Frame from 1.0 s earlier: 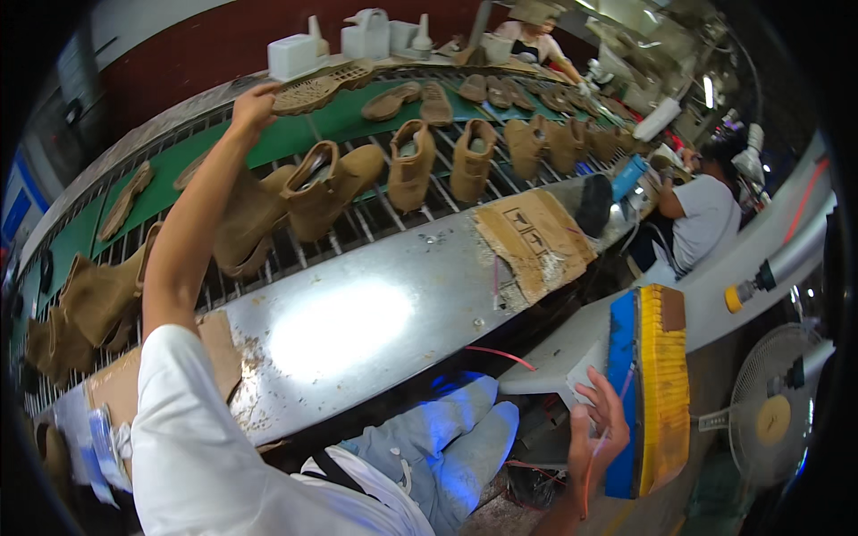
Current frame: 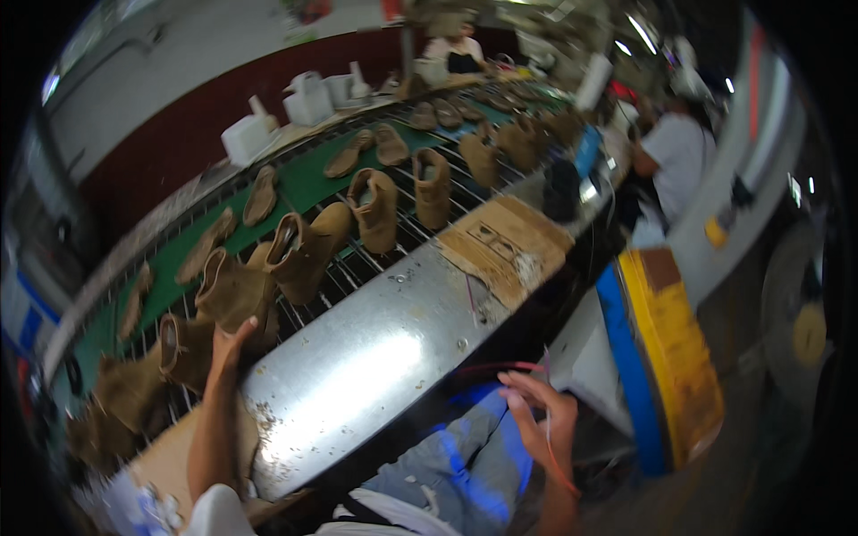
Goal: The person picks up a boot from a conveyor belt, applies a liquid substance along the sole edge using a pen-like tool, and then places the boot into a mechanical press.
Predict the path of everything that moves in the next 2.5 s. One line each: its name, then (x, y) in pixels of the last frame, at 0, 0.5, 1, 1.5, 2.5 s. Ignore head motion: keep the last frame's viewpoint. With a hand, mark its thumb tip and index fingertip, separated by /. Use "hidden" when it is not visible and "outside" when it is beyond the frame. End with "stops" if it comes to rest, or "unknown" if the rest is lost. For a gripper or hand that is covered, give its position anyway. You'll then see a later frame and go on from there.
tan suede ankle boot: (239, 295) (216, 334) (312, 363) (544, 416) (552, 481)
pen-like tool with red cord: (547, 395) (452, 395) (379, 380) hidden hidden
left hand: (249, 319)/(236, 302) (219, 358)/(225, 342) (275, 371)/(310, 371) (491, 389)/(522, 381) (523, 436)/(554, 447)
right hand: (506, 394)/(506, 373) (402, 441)/(409, 399) (327, 427)/(359, 378) (528, 506)/(580, 486) (553, 524)/(578, 517)

